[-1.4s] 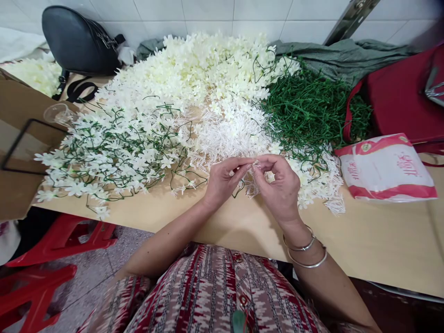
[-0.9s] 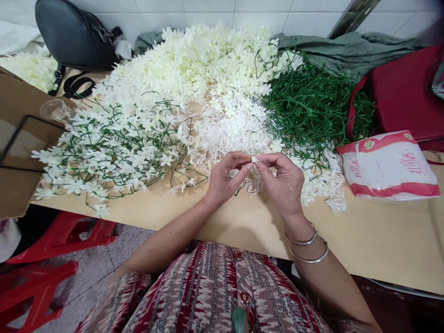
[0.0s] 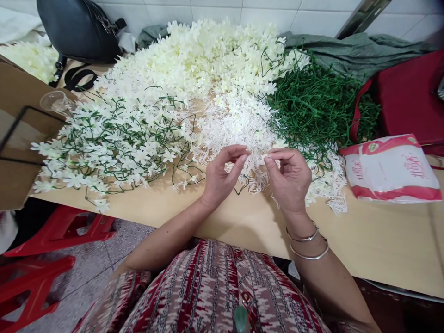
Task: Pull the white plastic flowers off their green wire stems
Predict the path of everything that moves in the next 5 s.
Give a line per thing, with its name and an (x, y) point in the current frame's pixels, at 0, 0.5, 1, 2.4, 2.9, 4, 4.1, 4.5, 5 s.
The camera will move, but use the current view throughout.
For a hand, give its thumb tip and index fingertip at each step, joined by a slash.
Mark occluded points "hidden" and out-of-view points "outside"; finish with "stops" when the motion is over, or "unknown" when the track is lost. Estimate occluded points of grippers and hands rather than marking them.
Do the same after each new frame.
green wire stem: (241, 190) (241, 190) (240, 199) (237, 173) stops
white plastic flower: (264, 158) (270, 156) (267, 157) (254, 171) (247, 173) (243, 177) stops
left hand: (247, 158)/(246, 151) (226, 181)/(220, 175) (236, 184)/(223, 180) (240, 173)/(241, 172) (243, 176)/(243, 175) (242, 180)/(238, 182) stops
right hand: (266, 158)/(269, 160) (272, 158)/(276, 159) (269, 159)/(271, 161) (251, 172)/(260, 169) (245, 174)/(255, 171) (240, 176)/(250, 175) stops

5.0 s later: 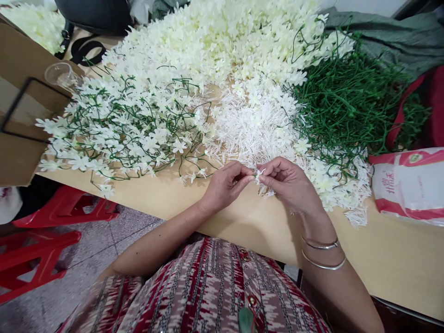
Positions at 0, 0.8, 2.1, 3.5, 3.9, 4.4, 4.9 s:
green wire stem: (254, 176) (254, 176) (254, 179) (244, 168) (245, 170) (250, 178) (239, 197)
white plastic flower: (258, 175) (259, 176) (258, 176) (256, 171) (256, 175) (263, 184) (253, 211)
left hand: (254, 178)/(250, 179) (254, 176)/(251, 178) (256, 180)/(253, 181) (251, 173)/(248, 171) (252, 176)/(248, 176) (254, 183)/(254, 182) (268, 182)/(276, 169)
right hand: (256, 178)/(264, 177) (255, 177)/(263, 174) (255, 179)/(259, 178) (267, 167)/(267, 165) (255, 176)/(258, 175) (296, 150)/(296, 149) (304, 150)/(299, 152)

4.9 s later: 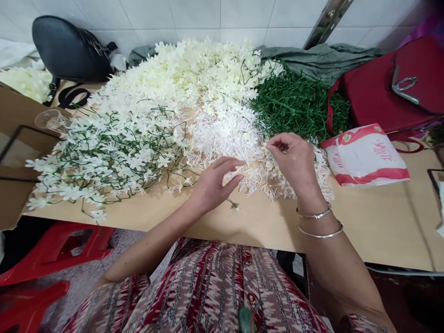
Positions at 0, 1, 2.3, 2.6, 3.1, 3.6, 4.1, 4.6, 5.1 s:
green wire stem: (230, 201) (230, 201) (230, 201) (225, 195) (240, 192) (237, 194) (236, 195) (235, 196) (239, 192)
white plastic flower: (237, 207) (237, 207) (237, 207) (237, 207) (260, 202) (257, 200) (252, 201) (250, 202) (255, 199)
white plastic flower: hidden (236, 160) (256, 166) (256, 166) (252, 168) (243, 174) (239, 175) (237, 177) (241, 175)
left hand: (243, 178)/(247, 167) (236, 158)/(235, 162) (218, 188)/(228, 193) (219, 207)/(219, 209) (238, 178)/(239, 174) (238, 178)/(237, 177) (237, 177)/(235, 179) (235, 180)/(234, 181) (238, 179)/(237, 181)
right hand: (268, 148)/(265, 150) (250, 164)/(254, 162) (252, 166)/(256, 168) (252, 166)/(257, 167) (248, 169)/(251, 168) (240, 175)/(244, 176) (239, 177)/(240, 178) (237, 178)/(239, 179) (240, 177)/(243, 177)

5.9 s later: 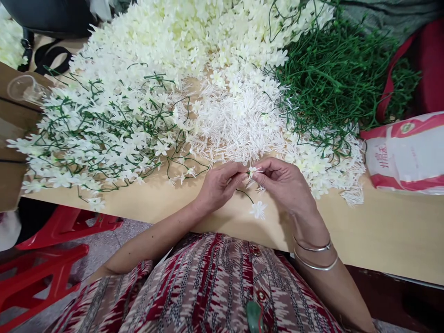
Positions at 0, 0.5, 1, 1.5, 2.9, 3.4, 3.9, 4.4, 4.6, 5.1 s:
green wire stem: (244, 192) (251, 198) (234, 179) hidden hidden hidden hidden hidden hidden hidden
white plastic flower: (258, 210) (270, 214) hidden hidden hidden hidden hidden hidden hidden hidden
white plastic flower: (253, 172) (260, 181) (242, 178) hidden hidden hidden hidden hidden hidden hidden
white plastic flower: hidden hidden hidden hidden (245, 155) (252, 159) (252, 158) (255, 158) (256, 157) (258, 160)
left hand: (247, 175)/(247, 178) (252, 182)/(247, 185) (232, 182)/(223, 183) (200, 139)/(196, 122) (248, 157)/(240, 154) (253, 158)/(252, 157) (254, 162)/(251, 157) (256, 162)/(254, 159) (256, 163)/(255, 161) (258, 162)/(254, 164)
right hand: (251, 175)/(254, 176) (268, 164)/(269, 158) (295, 139)/(293, 144) (298, 144)/(291, 144) (265, 156)/(266, 151) (255, 161)/(256, 161) (255, 162)/(253, 163) (256, 160)/(257, 161) (258, 160)/(259, 161) (261, 161)/(260, 157)

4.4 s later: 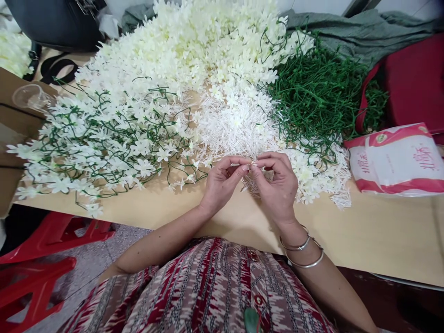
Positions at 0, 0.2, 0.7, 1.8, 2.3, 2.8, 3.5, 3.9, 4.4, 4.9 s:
white plastic flower: (251, 164) (252, 164) (254, 166) (305, 149) (298, 150) (301, 149) (298, 149) (296, 150) (292, 151) (286, 157)
green wire stem: hidden hidden hidden hidden hidden hidden hidden (268, 120) (263, 134) (262, 154)
left hand: (252, 168)/(251, 165) (252, 169)/(252, 167) (255, 167)/(251, 169) (265, 169)/(261, 170) (256, 154)/(256, 149) (244, 140)/(243, 143) (253, 130)/(263, 124) (265, 120)/(261, 120) (254, 133)/(254, 136) (259, 161)/(258, 154)
right hand: (252, 166)/(253, 167) (254, 166)/(255, 167) (257, 167)/(256, 164) (301, 148)/(309, 150) (300, 148)/(305, 149) (303, 149)/(307, 150) (300, 149)/(304, 150) (298, 148)/(302, 150) (294, 151)/(300, 151) (284, 157)/(288, 156)

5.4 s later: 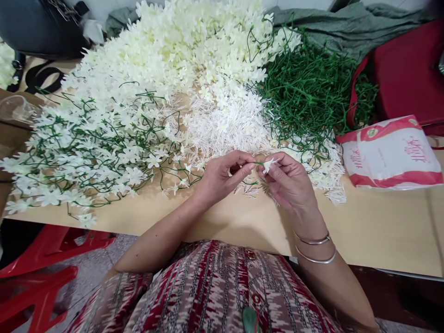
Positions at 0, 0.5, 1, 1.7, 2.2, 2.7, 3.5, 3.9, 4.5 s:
white plastic flower: (268, 166) (264, 167) (260, 167) (259, 168) (261, 169) (258, 171) (240, 188) (235, 198) hidden
green wire stem: (257, 164) (255, 170) (253, 177) (252, 181) (251, 179) (250, 178) (228, 203) (221, 214) (220, 213)
left hand: (254, 166)/(254, 166) (257, 170)/(254, 173) (255, 171)/(252, 175) (255, 172)/(251, 174) (256, 173)/(255, 174) (254, 172)/(253, 176) (233, 190)/(234, 191) (234, 192)/(230, 189) (251, 166)/(252, 164)
right hand: (266, 165)/(264, 164) (261, 166)/(261, 168) (256, 168)/(258, 167) (255, 170)/(257, 170) (258, 170)/(258, 169) (254, 170)/(256, 170) (264, 160)/(261, 161) (252, 151)/(250, 153) (272, 158)/(273, 161)

